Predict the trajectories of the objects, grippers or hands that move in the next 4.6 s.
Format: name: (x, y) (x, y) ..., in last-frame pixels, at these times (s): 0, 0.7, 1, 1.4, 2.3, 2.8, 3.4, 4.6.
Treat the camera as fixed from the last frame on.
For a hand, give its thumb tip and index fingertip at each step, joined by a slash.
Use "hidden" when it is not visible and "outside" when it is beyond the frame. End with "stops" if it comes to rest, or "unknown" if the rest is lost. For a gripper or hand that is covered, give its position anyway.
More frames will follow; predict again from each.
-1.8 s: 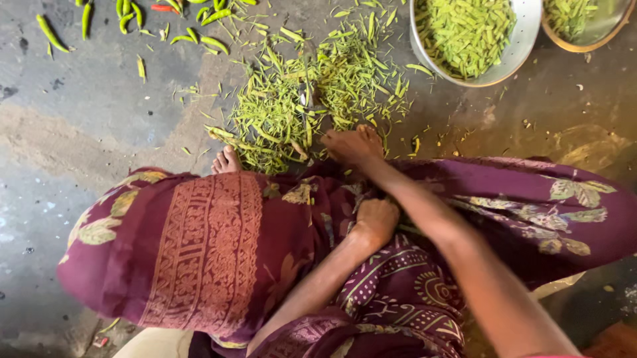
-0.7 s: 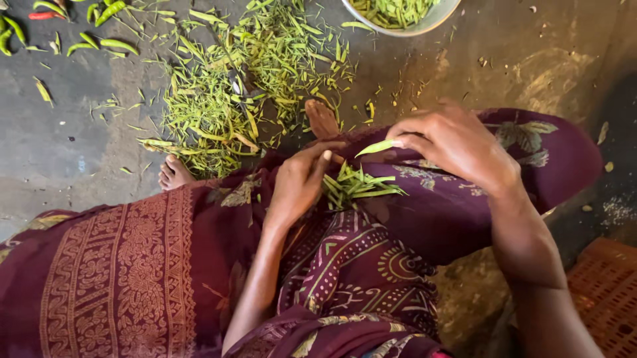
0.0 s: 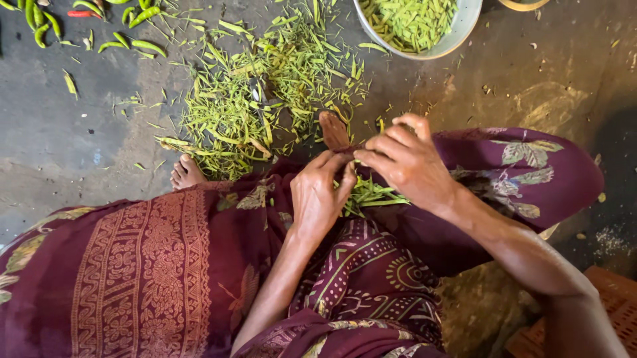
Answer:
green bean pod: (358, 160) (359, 144) (347, 150) (351, 152) (351, 165) (350, 150) (355, 139) (340, 146)
left hand: (351, 166)/(349, 158) (335, 150)/(343, 138) (337, 160)/(333, 140) (339, 160)/(333, 162) (343, 179)/(344, 172) (340, 158)/(340, 162) (352, 166)/(345, 150) (316, 153)/(333, 122)
right hand: (372, 162)/(361, 153) (376, 141)/(372, 129) (370, 154)/(345, 134) (365, 155)/(361, 144) (369, 163)/(356, 156) (363, 148)/(361, 137) (360, 142)/(356, 129) (347, 150)/(347, 136)

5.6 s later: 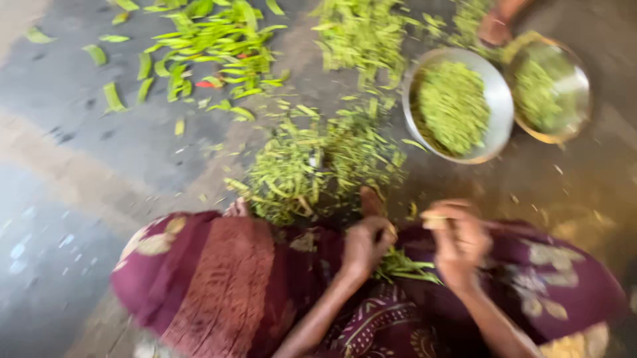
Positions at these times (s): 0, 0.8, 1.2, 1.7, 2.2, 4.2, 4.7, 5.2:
green bean pod: (434, 221) (374, 215) (367, 220) (461, 189) hidden hidden hidden hidden
left hand: (390, 232)/(388, 227) (365, 220)/(363, 214) (364, 220)/(368, 227) (374, 241)/(375, 230) (352, 251)/(351, 248) unknown
right hand: (429, 208)/(427, 204) (382, 218)/(377, 203) (374, 217)/(372, 208) (462, 190)/(464, 181) (410, 201)/(406, 191) unknown

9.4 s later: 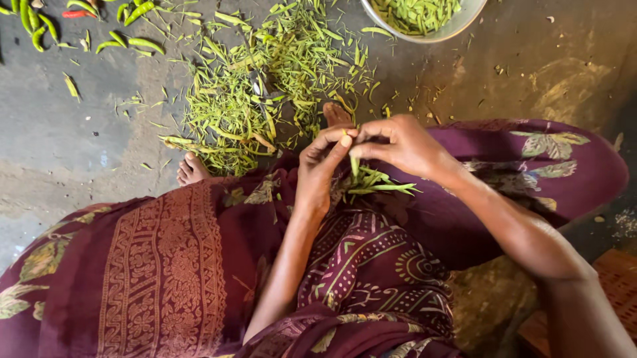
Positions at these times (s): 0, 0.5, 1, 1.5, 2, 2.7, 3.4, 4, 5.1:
green bean pod: (354, 161) (365, 148) (353, 124) (336, 135) hidden hidden hidden hidden hidden
green bean pod: hidden hidden hidden hidden hidden hidden (316, 122) (329, 115) hidden
left hand: (350, 142)/(353, 135) (357, 145)/(356, 140) (334, 140)/(337, 131) (328, 140)/(330, 144) (287, 125)/(279, 105) (286, 126)/(285, 105) (310, 129)/(301, 124) (309, 133)/(300, 115) (274, 126)/(257, 109)
right hand: (357, 154)/(356, 145) (368, 131)/(364, 129) (360, 127)/(361, 119) (340, 134)/(339, 131) (375, 99)/(353, 85) (322, 136)/(322, 125) (327, 125)/(321, 119) (333, 103)/(335, 99) outside

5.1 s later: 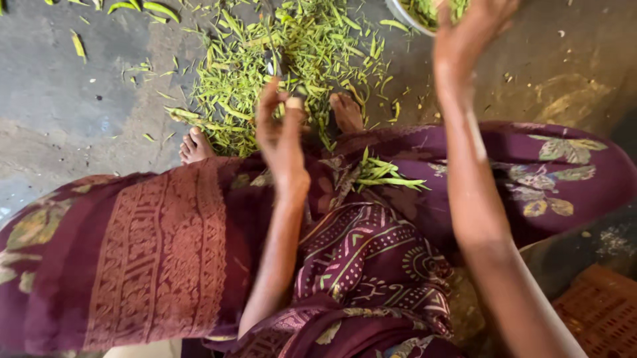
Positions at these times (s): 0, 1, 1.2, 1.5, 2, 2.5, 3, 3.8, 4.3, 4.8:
green bean pod: hidden (335, 95) (343, 99) (340, 117) (391, 93) (341, 124) hidden hidden hidden hidden
green bean pod: hidden hidden hidden hidden hidden hidden hidden hidden (349, 108) (329, 109)
left hand: (299, 110)/(283, 91) (319, 116)/(317, 106) (333, 118)/(333, 113) (336, 129)/(330, 123) (336, 124)/(333, 105) (335, 134)/(329, 132) (335, 130)/(330, 112) (320, 108)/(320, 100) (336, 113)/(334, 99) (322, 112)/(323, 116)
right hand: outside (349, 83)/(350, 73) (357, 79)/(358, 68) (354, 124)/(343, 114) (396, 81)/(400, 73) (353, 127)/(348, 118) outside (340, 76)/(337, 65) (353, 110)/(349, 99) (337, 112)/(336, 107)

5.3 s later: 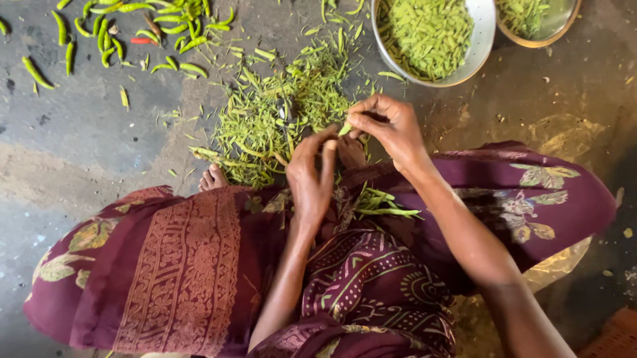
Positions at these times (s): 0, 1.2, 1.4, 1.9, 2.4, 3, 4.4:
left hand: (331, 145)/(330, 131) (322, 148)/(321, 139) (310, 140)/(306, 128) (306, 139)/(305, 129) (327, 144)/(332, 135) (344, 154)/(348, 145) (354, 165)/(351, 154)
right hand: (357, 118)/(356, 115) (441, 50)/(455, 33) (391, 98)/(390, 84) (340, 137)/(334, 130) (385, 193)/(390, 187) (386, 208)/(385, 201) (407, 120)/(408, 115)

